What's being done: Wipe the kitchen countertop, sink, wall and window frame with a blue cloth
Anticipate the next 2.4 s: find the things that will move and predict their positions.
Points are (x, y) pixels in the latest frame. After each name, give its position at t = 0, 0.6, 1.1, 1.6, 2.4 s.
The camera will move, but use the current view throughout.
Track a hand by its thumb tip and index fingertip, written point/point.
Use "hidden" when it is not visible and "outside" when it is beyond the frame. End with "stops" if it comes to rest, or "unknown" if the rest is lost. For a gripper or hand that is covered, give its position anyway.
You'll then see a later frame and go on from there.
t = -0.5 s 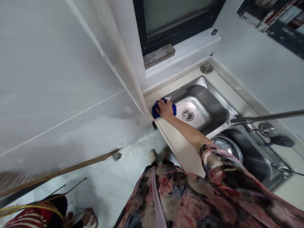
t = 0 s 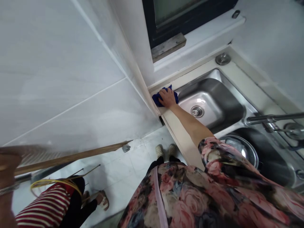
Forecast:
blue cloth: (165, 97) (187, 140) outside (204, 167) (222, 191)
right hand: (159, 98)/(159, 94) (180, 143)/(179, 138) (223, 222)/(225, 216) (198, 161)/(204, 156) (211, 184)/(217, 176)

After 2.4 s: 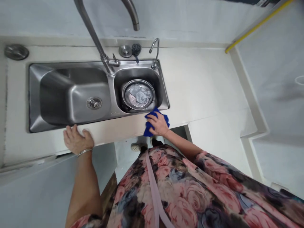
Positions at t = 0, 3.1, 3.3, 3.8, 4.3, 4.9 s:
blue cloth: (156, 122) hidden (206, 129) (195, 123) (173, 114) (222, 139)
left hand: (85, 130)/(75, 125) (133, 113)/(134, 109) (135, 114)/(135, 111) stops

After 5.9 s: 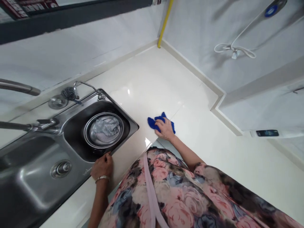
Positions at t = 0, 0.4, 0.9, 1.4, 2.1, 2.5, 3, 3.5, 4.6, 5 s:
blue cloth: (161, 123) (191, 112) (160, 93) (138, 108) (164, 107) (145, 89) (122, 95) (146, 122) (131, 97) (123, 98)
right hand: (156, 130)/(155, 124) (185, 111)/(188, 109) (152, 94)/(155, 90) (130, 114)/(130, 110) (158, 110)/(158, 106) (136, 91)/(140, 86) (116, 102)/(115, 98) (143, 131)/(141, 128) (123, 101)/(124, 98) (117, 105)/(113, 102)

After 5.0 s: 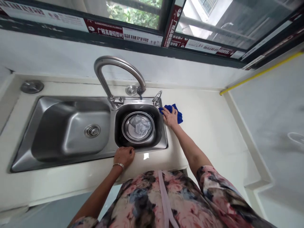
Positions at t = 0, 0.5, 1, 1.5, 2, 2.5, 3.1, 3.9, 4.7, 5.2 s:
blue cloth: (171, 113) (175, 134) (175, 137) (171, 113) (169, 99) (170, 103) (175, 132) (167, 96) (165, 95) (184, 113)
right hand: (163, 115)/(162, 110) (167, 140)/(165, 138) (169, 143)/(166, 139) (164, 114)/(163, 111) (162, 101)/(162, 100) (163, 108)/(161, 104) (170, 140)/(166, 136) (160, 99)/(160, 92) (158, 99)/(154, 95) (178, 115)/(176, 109)

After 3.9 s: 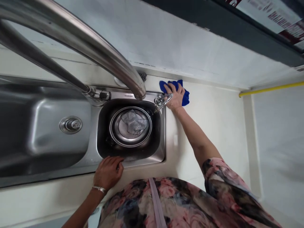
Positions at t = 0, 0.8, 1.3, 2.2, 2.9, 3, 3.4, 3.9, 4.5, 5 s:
blue cloth: (175, 92) (172, 90) (192, 119) (191, 169) (180, 146) (178, 147) (179, 169) (177, 172) (106, 191) (107, 178)
left hand: (120, 163)/(123, 159) (119, 163)/(122, 159) (120, 161)/(122, 158) (121, 159)/(123, 156) (122, 160)/(122, 156) (122, 160)/(122, 156) (122, 160)/(123, 156) (123, 160)/(126, 153) (85, 209)/(96, 189) (119, 186)/(122, 174)
right hand: (164, 95)/(165, 84) (161, 95)/(157, 87) (183, 119)/(183, 111) (182, 173)/(181, 164) (172, 143)/(175, 133) (167, 146)/(170, 136) (171, 172)/(171, 162) (166, 169)/(171, 159) (100, 192)/(97, 179) (179, 175)/(176, 169)

